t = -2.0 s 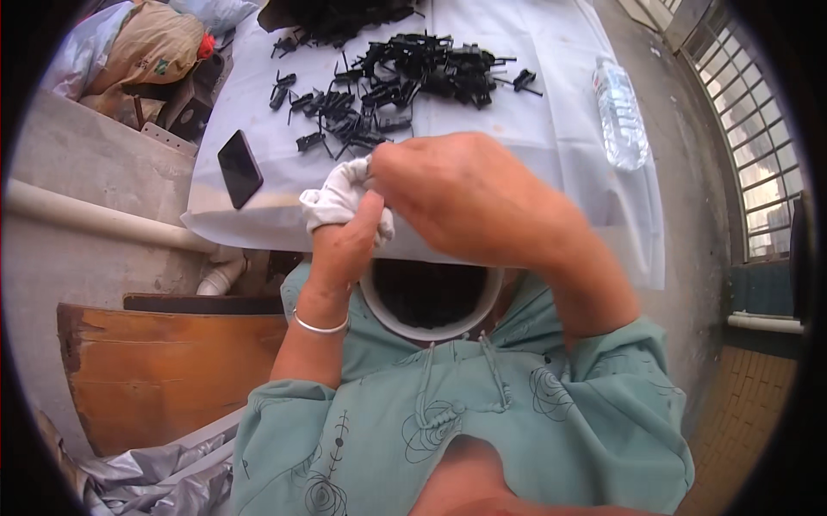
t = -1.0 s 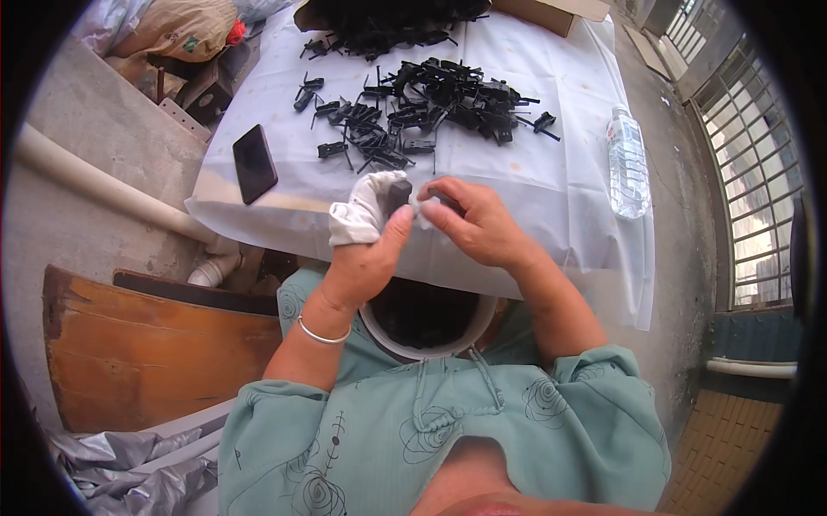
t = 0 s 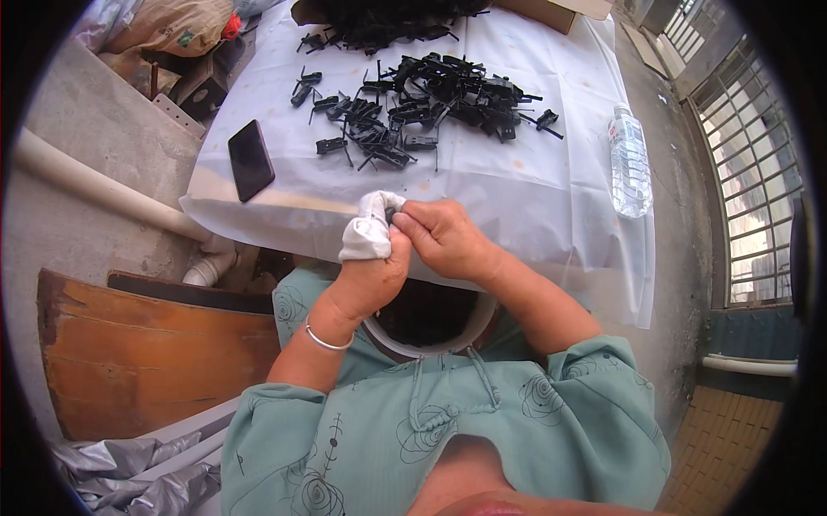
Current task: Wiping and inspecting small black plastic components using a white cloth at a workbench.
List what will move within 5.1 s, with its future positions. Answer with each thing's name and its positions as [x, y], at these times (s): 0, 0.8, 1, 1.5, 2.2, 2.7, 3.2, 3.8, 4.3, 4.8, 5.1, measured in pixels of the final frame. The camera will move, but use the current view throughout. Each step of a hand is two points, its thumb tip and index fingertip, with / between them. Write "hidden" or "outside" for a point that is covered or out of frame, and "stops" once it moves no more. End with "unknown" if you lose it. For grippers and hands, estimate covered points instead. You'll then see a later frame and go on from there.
white cloth: [368, 230] [342, 187] [378, 200] [370, 207] [371, 219] [349, 198] [371, 212] [353, 208] [375, 206] [375, 213] [361, 203]
small black plastic component: hidden [434, 182] [434, 212] [419, 196] [407, 207] [373, 187] [398, 205] hidden hidden hidden hidden
small black plastic component: hidden hidden [405, 149] [405, 149] [405, 149] [405, 149] [405, 149] [406, 152] [420, 199] [410, 196] [394, 187]
left hand: [400, 227]/[402, 209] [378, 185]/[384, 168] [419, 211]/[427, 185] [411, 216]/[411, 183] [407, 210]/[407, 181] [383, 196]/[385, 173] [408, 216]/[413, 191] [396, 195]/[386, 175] [418, 205]/[424, 184] [409, 205]/[409, 177] [403, 199]/[401, 174]
right hand: [400, 216]/[409, 224] [442, 195]/[444, 174] [439, 222]/[435, 197] [404, 233]/[410, 223] [412, 205]/[423, 220] [425, 214]/[424, 204] [415, 209]/[427, 216] [437, 171]/[441, 167] [421, 190]/[432, 193] [411, 194]/[412, 216] [418, 195]/[417, 207]

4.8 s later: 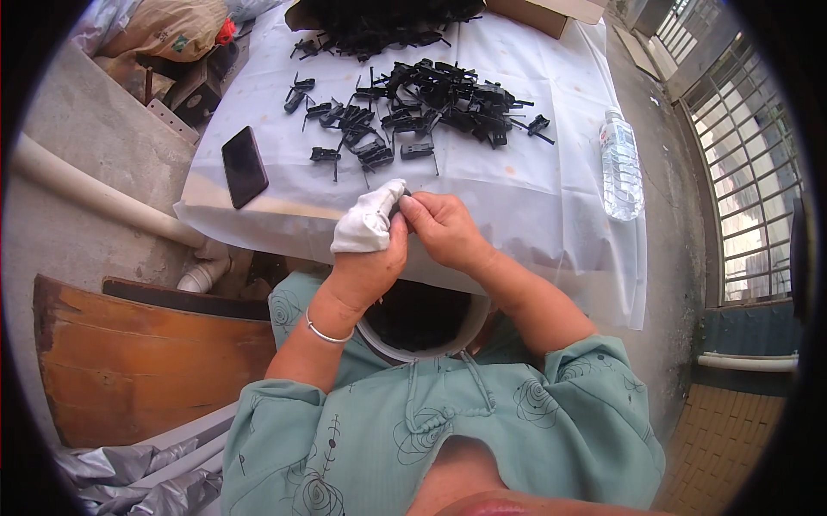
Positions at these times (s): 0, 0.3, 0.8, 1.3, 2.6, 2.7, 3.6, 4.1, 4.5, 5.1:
white cloth: [366, 221] [351, 211] [367, 217] [365, 235] [373, 222] [372, 226] [341, 219] [356, 224] [359, 234] [335, 230]
small black plastic component: [399, 204] [383, 196] [396, 209] [388, 222] hidden hidden hidden hidden hidden hidden
small black plastic component: [417, 151] [417, 151] [417, 151] [417, 151] [406, 206] [404, 209] [373, 204] [386, 216] [380, 218] hidden
small black plastic component: [377, 159] [377, 159] [377, 159] [377, 159] [377, 159] [377, 159] [377, 159] [377, 159] [377, 159] [395, 166]
left hand: [399, 212]/[399, 184] [393, 207]/[390, 182] [400, 219]/[408, 191] [397, 236]/[399, 215] [407, 215]/[406, 187] [406, 219]/[405, 191] [383, 215]/[375, 189] [392, 228]/[402, 203] [387, 234]/[390, 211] [371, 221]/[373, 204]
right hand: [401, 201]/[402, 222] [407, 202]/[407, 214] [409, 214]/[416, 212] [398, 218]/[403, 233] [411, 206]/[421, 223] [410, 206]/[413, 224] [406, 217]/[404, 216] [397, 222]/[404, 218] [387, 223]/[397, 233] [412, 173]/[415, 156]

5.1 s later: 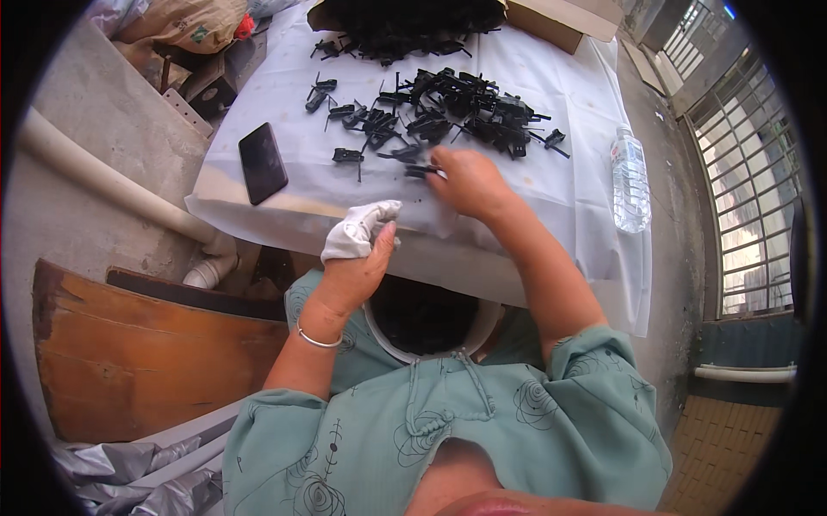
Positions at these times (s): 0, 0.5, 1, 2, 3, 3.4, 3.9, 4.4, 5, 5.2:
white cloth: [357, 231] [405, 216] [397, 220] [391, 227] [398, 224] [404, 230] [391, 242] [363, 208] [400, 223] [402, 225]
small black plastic component: [417, 170] [445, 222] [449, 225] [427, 213] [431, 218] [430, 218] [415, 231] hidden hidden hidden
small black plastic component: [406, 152] [406, 152] [406, 152] [406, 152] [406, 152] [406, 152] [406, 152] [432, 177] [462, 210] [456, 211]
left hand: [394, 224]/[396, 207] [443, 228]/[451, 200] [438, 215]/[444, 198] [431, 221]/[427, 194] [429, 235]/[442, 217] [432, 233]/[436, 210] [424, 247]/[423, 222] [381, 191]/[393, 187] [445, 225]/[446, 199] [441, 222]/[439, 198]
right hand: [432, 179]/[435, 162] [456, 229]/[458, 208] [441, 207]/[453, 202] [441, 211]/[438, 219] [436, 222]/[442, 230] [431, 227]/[437, 239] [419, 234]/[427, 245] [446, 208]/[445, 199] [448, 210]/[455, 220] [447, 214]/[447, 227]

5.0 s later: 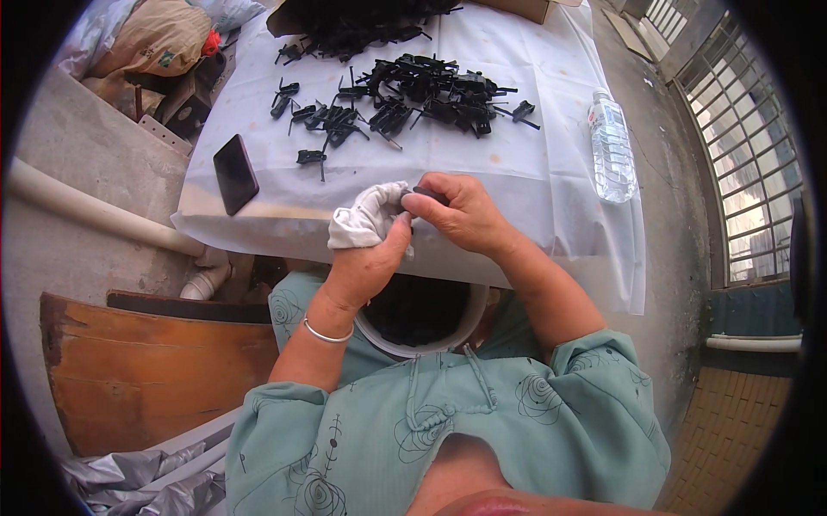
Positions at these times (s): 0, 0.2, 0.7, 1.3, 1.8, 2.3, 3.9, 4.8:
white cloth: [362, 218] [365, 220] [354, 212] [366, 212] [356, 239] [327, 211] [355, 207] [328, 239]
small black plastic component: [406, 200] [403, 201] [386, 197] [392, 202] [374, 222] hidden hidden hidden
small black plastic component: hidden hidden hidden hidden hidden [404, 138] [383, 202] hidden
small black plastic component: hidden hidden hidden hidden hidden [386, 131] [379, 155] [379, 155]
left hand: [407, 216]/[407, 188] [405, 213]/[402, 189] [398, 205]/[389, 177] [399, 213]/[404, 187] [390, 236]/[387, 212] [363, 200]/[357, 174] [386, 203]/[391, 179] [369, 239]/[365, 211]
right hand: [409, 199]/[420, 209] [410, 204]/[414, 217] [416, 204]/[416, 214] [410, 208]/[418, 213] [384, 223]/[395, 235] [414, 170]/[421, 167] [406, 211]/[412, 205] [385, 188]/[400, 186]

